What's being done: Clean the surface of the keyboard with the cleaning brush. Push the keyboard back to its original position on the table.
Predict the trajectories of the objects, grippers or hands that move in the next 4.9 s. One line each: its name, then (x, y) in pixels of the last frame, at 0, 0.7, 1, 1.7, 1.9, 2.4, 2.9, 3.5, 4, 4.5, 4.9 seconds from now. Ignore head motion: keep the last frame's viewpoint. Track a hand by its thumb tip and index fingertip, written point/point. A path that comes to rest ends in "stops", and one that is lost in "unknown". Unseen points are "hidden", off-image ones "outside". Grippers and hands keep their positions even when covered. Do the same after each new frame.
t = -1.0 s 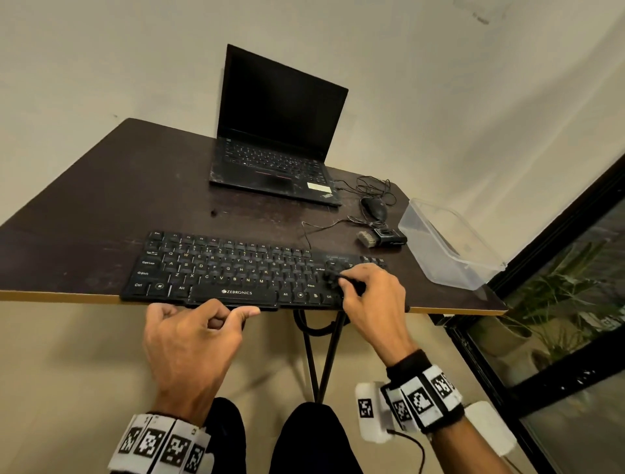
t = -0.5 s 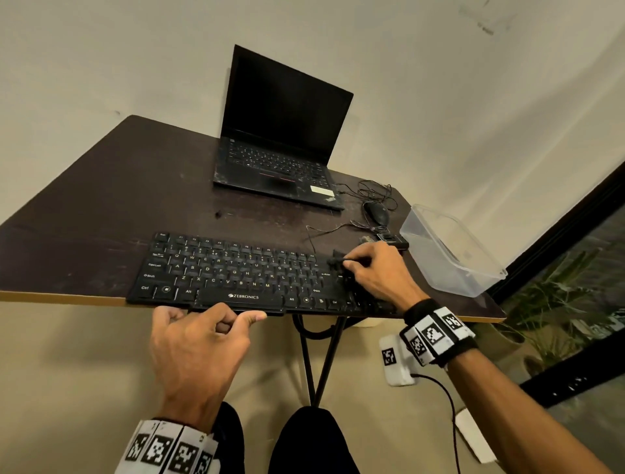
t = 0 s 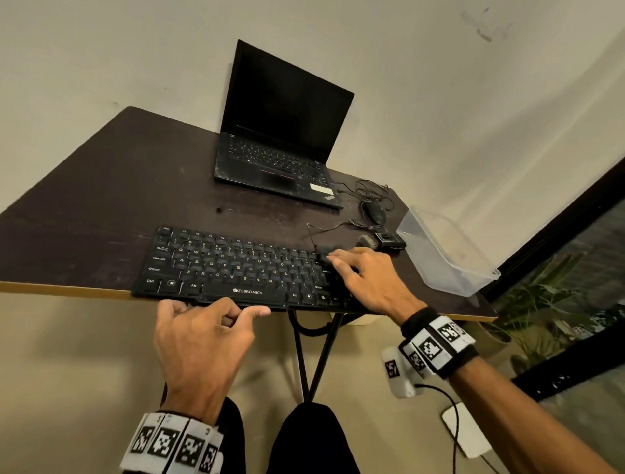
black Zebronics keyboard: (262, 271) (262, 271) (262, 271) (262, 271) (262, 271) (262, 271) (262, 271) (270, 279) (274, 275) (264, 232) (278, 218)
black cleaning brush: (332, 266) (339, 264) (342, 265) (401, 273) (407, 273) (413, 269) (413, 269) (413, 269) (413, 269) (413, 269) hidden
left hand: (261, 305)/(237, 332) (260, 301)/(235, 331) (263, 306)/(239, 332) (262, 307)/(240, 333) (263, 308)/(240, 331) (267, 306)/(238, 330) (257, 302)/(239, 307) (274, 309)/(246, 303) (239, 302)/(207, 268) (223, 237)/(200, 217) (218, 219)/(208, 200)
right hand: (335, 258)/(327, 266) (344, 259)/(333, 254) (351, 265)/(342, 255) (411, 269)/(407, 257) (411, 277)/(415, 266) (379, 289)/(388, 272) (235, 208)/(219, 194) (278, 279)/(276, 236) (326, 309)/(309, 230) (303, 254)/(306, 202) (332, 228)/(348, 209)

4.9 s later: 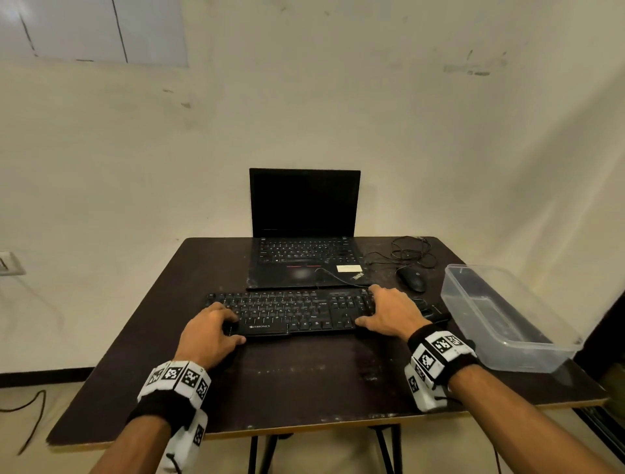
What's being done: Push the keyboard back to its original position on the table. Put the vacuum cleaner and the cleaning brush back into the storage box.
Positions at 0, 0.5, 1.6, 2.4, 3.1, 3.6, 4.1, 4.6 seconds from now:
black cleaning brush: hidden hidden (454, 353) (456, 364) (462, 374) (464, 390) (558, 306) hidden
small black handheld vacuum cleaner: (432, 313) (432, 313) (432, 313) (438, 314) (430, 334) (421, 374) (491, 308) (496, 335)
left hand: (245, 337)/(236, 319) (252, 331)/(222, 305) (428, 347)/(423, 303) (441, 327)/(436, 294) (446, 347)/(438, 315) (444, 422)/(430, 348) (529, 344)/(499, 291) (540, 341)/(506, 319)
right hand: (355, 319)/(371, 291) (371, 320)/(392, 301) (454, 362)/(459, 328) (455, 387)/(447, 366) (462, 385)/(455, 374) (470, 391)/(458, 374) (564, 314)/(556, 304) (524, 332)/(529, 326)

